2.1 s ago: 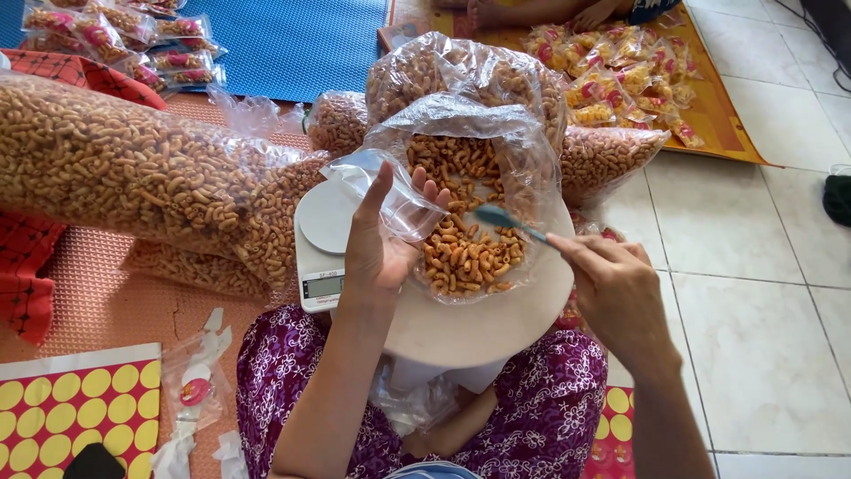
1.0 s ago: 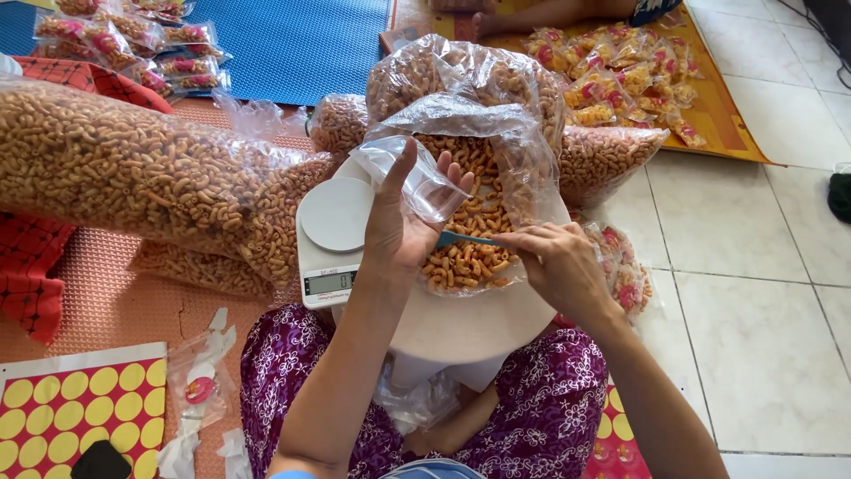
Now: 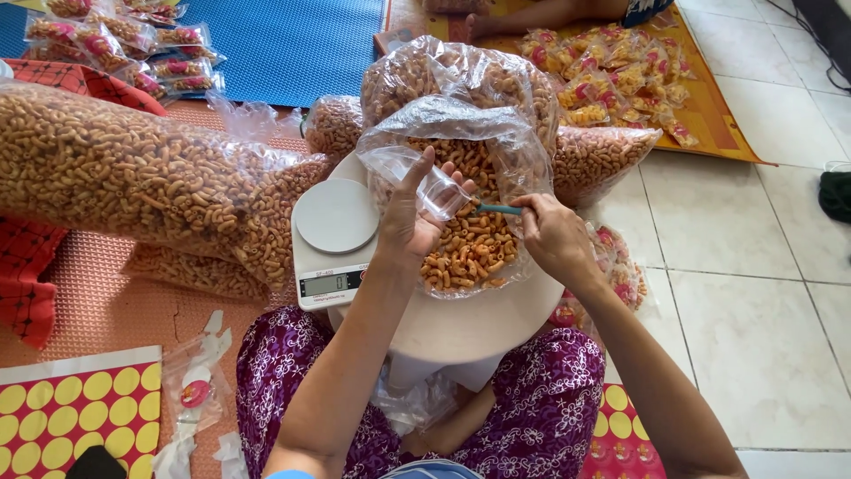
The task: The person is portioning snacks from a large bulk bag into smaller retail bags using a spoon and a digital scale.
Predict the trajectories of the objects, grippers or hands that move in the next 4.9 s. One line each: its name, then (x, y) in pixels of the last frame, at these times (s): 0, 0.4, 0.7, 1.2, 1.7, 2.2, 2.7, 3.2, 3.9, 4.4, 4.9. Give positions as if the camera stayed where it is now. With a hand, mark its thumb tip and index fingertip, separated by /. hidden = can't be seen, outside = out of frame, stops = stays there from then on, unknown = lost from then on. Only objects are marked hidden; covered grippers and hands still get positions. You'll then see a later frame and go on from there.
teal plastic spoon: (503, 209) (508, 215) (489, 216) (538, 207) (522, 164) (504, 151) (511, 210) (516, 223) (531, 211) (548, 165) (509, 158)
small clear plastic pouch: (422, 181) (415, 180) (412, 180) (424, 174) (422, 169) (424, 167) (436, 173) stops
left hand: (425, 152)/(430, 165) (417, 150)/(418, 160) (415, 148)/(417, 158) (428, 144)/(432, 158) (435, 142)/(447, 142) (426, 138)/(436, 138) (424, 139)/(432, 157) (421, 138)/(430, 157) (429, 140)/(432, 157) (437, 139)/(444, 138) (442, 130)/(452, 148)
right hand: (520, 214)/(512, 206) (519, 220)/(517, 211) (497, 224)/(495, 214) (568, 208)/(563, 200) (557, 169)/(551, 156) (538, 166)/(541, 157) (530, 216)/(530, 215) (531, 226)/(528, 218) (557, 214)/(552, 208) (590, 158)/(588, 157) (531, 163)/(530, 149)

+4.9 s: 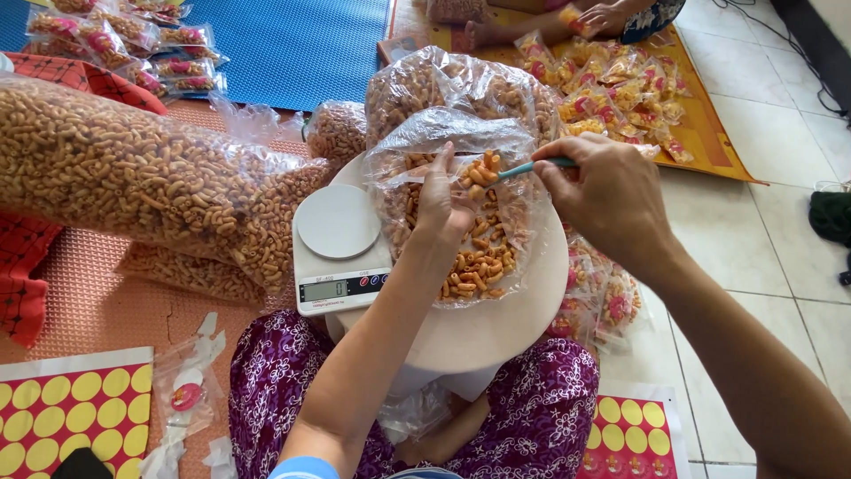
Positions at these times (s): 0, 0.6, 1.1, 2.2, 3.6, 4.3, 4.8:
teal plastic spoon: (519, 169) (511, 155) (520, 170) (514, 233) (498, 242) stops
small clear plastic pouch: (443, 177) (446, 181) (447, 181) (454, 211) (462, 230) (461, 224) (481, 193)
left hand: (448, 138)/(457, 156) (438, 142)/(454, 158) (438, 145)/(452, 158) (448, 207)/(449, 203) (478, 268)/(465, 239) (466, 273)/(454, 236) (470, 257)/(457, 217)
right hand: (540, 174)/(539, 161) (551, 159)/(539, 155) (571, 174)/(564, 171) (536, 262)/(529, 249) (493, 278)/(481, 277) (492, 268)/(488, 266) (495, 254)/(491, 256)

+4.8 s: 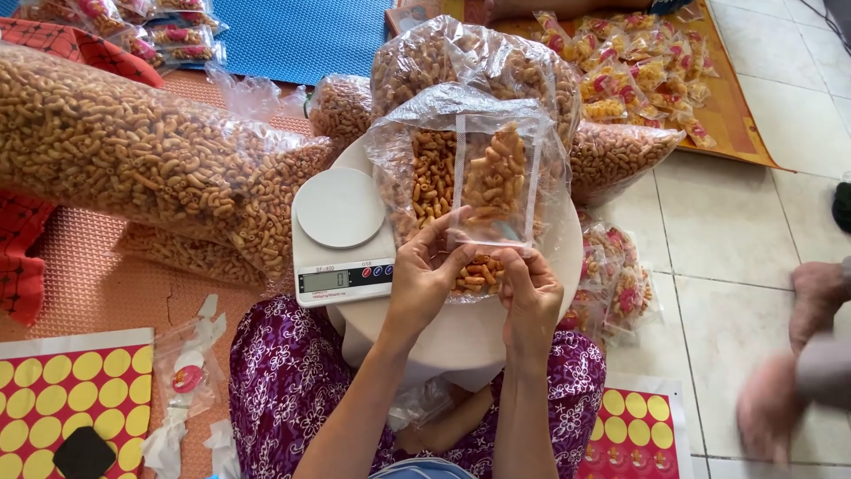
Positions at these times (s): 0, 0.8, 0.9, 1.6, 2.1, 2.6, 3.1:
left hand: (481, 252)/(467, 208) (484, 246)/(475, 211) (487, 250)/(476, 213) (485, 255)/(478, 224) (477, 257)/(471, 224) (474, 255)/(472, 228) (475, 266)/(471, 232)
right hand: (508, 248)/(503, 251) (497, 245)/(493, 244) (496, 243)/(492, 243) (498, 247)/(495, 246) (493, 254)/(491, 254) (492, 258)/(490, 258) (486, 264)/(484, 263)

